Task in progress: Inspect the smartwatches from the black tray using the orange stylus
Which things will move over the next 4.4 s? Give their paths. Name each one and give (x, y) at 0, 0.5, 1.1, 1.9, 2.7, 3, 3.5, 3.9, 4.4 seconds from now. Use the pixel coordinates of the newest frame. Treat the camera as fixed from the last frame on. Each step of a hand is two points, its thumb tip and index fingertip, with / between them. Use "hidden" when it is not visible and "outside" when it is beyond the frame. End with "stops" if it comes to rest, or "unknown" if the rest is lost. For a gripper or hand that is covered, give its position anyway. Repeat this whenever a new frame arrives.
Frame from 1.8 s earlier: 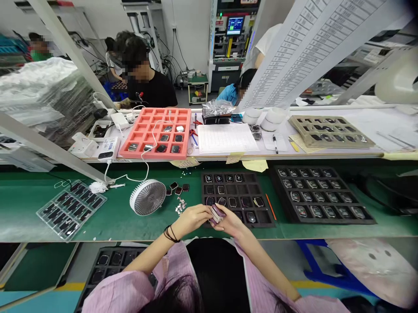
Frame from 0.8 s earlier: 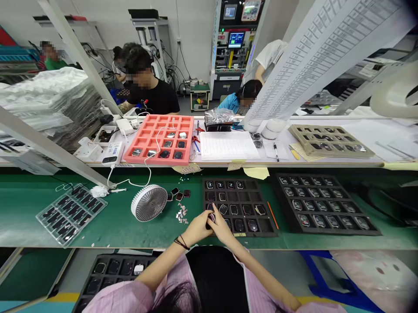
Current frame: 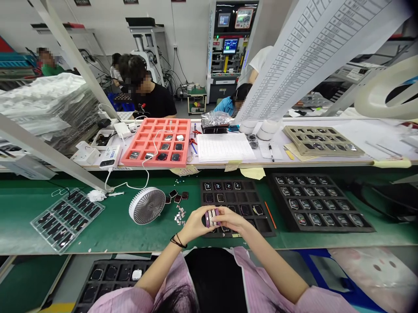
stack of smartwatches: (210, 218) (208, 216) (210, 221) (218, 223) (227, 231) (228, 233) (231, 233) (230, 236) (240, 233)
left hand: (218, 226)/(218, 209) (211, 222)/(206, 210) (217, 230)/(216, 211) (201, 216)/(202, 216) (206, 224)/(207, 219) (207, 224)/(209, 220) (211, 224)/(213, 220) (211, 225)/(214, 221) (221, 214)/(224, 208)
right hand: (211, 220)/(208, 213) (210, 216)/(209, 214) (209, 220)/(208, 218) (215, 220)/(216, 218) (224, 230)/(224, 228) (225, 231)/(225, 228) (228, 231)/(228, 229) (228, 234)/(228, 232) (238, 231)/(238, 230)

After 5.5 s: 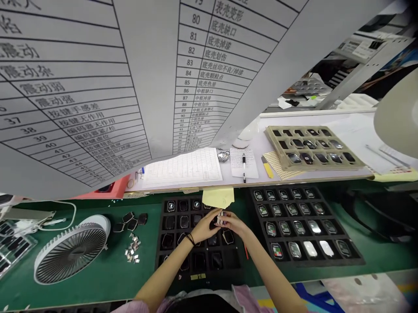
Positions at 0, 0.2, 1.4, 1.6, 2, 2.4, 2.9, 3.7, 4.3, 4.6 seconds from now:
stack of purple and white smartwatches: hidden hidden hidden hidden hidden hidden hidden (167, 245) (184, 242) (182, 255)
left hand: (218, 229)/(222, 211) (219, 223)/(223, 210) (184, 224)/(191, 217) (180, 228)/(188, 219) (184, 226)/(185, 219) (168, 230)/(171, 221) (175, 226)/(176, 218) (165, 250)/(172, 244) (187, 250)/(190, 243) (179, 262)/(187, 252)

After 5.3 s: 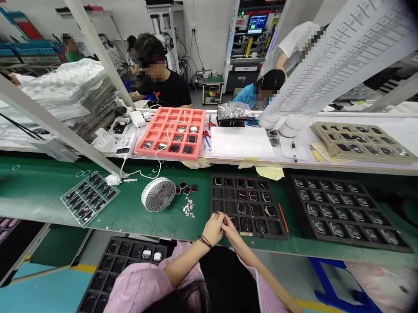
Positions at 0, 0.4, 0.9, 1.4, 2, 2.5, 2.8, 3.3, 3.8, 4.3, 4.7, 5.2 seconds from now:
stack of purple and white smartwatches: (223, 222) (221, 215) (219, 211) (221, 211) (220, 211) (218, 210) (218, 206) (223, 212) (227, 218) (224, 215) (227, 218) (228, 221)
left hand: (220, 230)/(227, 219) (216, 221)/(224, 211) (224, 216)/(220, 204) (221, 207)/(221, 204) (220, 206)/(220, 206) (219, 203)/(222, 203) (227, 213)/(223, 199) (223, 228)/(231, 209) (195, 216)/(194, 215) (212, 212)/(214, 210) (217, 218)/(222, 219) (219, 222)/(223, 224)
right hand: (218, 223)/(217, 214) (215, 216)/(216, 207) (229, 207)/(222, 204) (233, 210)/(222, 203) (232, 211)/(222, 202) (218, 221)/(222, 201) (228, 218)/(226, 203) (217, 219)/(219, 209) (232, 211)/(222, 205) (225, 208)/(216, 202) (226, 208)/(214, 204) (225, 210)/(215, 210)

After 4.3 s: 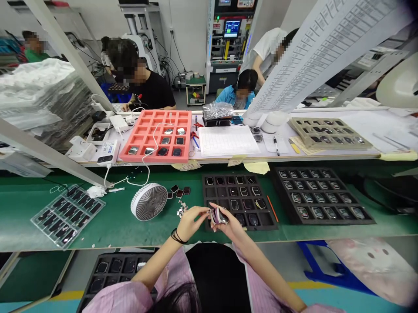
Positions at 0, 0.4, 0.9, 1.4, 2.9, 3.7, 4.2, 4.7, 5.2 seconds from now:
stack of purple and white smartwatches: (218, 216) (222, 218) (223, 221) (220, 241) (221, 218) (223, 228) (223, 243) (224, 224) (222, 218)
left hand: (206, 214)/(208, 211) (212, 219)/(217, 220) (214, 224)/(218, 225) (219, 244)/(213, 231) (212, 218)/(218, 218) (215, 227)/(221, 228) (222, 242)/(216, 231) (224, 233)/(230, 213) (221, 223)/(228, 213)
right hand: (219, 208)/(210, 203) (220, 208)/(208, 205) (219, 211)/(209, 211) (214, 227)/(210, 239) (218, 207)/(212, 217) (217, 215)/(213, 227) (217, 233)/(209, 242) (222, 216)/(222, 203) (220, 219)/(224, 201)

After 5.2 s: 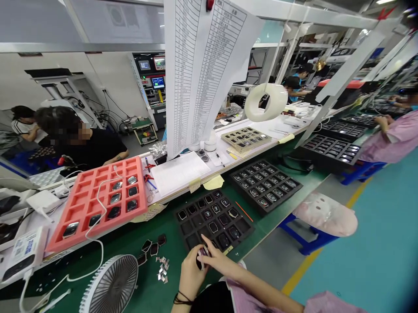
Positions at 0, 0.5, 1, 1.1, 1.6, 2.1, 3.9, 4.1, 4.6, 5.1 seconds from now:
stack of purple and white smartwatches: (202, 257) (207, 266) (214, 254) (218, 252) (225, 241) (230, 216) (232, 214) (232, 214) (224, 218) (204, 225)
left hand: (204, 264)/(206, 248) (215, 273)/(209, 253) (202, 259)/(193, 255) (195, 251)/(192, 253) (206, 234)/(206, 234) (207, 222)/(209, 210) (220, 202)/(219, 198) (204, 208)/(209, 199) (191, 222)/(192, 212) (202, 236)/(202, 218)
right hand: (200, 260)/(200, 235) (203, 270)/(202, 263) (210, 256)/(206, 254) (213, 250)/(211, 250) (221, 237)/(220, 239) (227, 213)/(227, 215) (230, 211)/(230, 213) (229, 212)/(229, 214) (222, 213)/(221, 216) (202, 222)/(201, 223)

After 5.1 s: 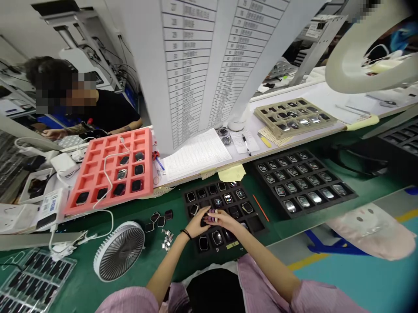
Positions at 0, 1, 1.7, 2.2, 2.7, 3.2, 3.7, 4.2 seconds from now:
stack of purple and white smartwatches: (210, 216) (202, 207) hidden hidden hidden hidden hidden hidden
left hand: (206, 225)/(209, 207) (212, 228)/(208, 216) (198, 213)/(197, 209) (224, 221)/(226, 207) (238, 216)/(238, 206) (241, 209)/(241, 202) (250, 202)/(251, 197) (253, 204)/(251, 201)
right hand: (209, 215)/(207, 214) (199, 206)/(199, 204) (211, 210)/(207, 205) (247, 224)/(244, 214) (248, 224)/(244, 213) (249, 222)/(245, 212) (254, 220)/(251, 211) (260, 216)/(261, 204)

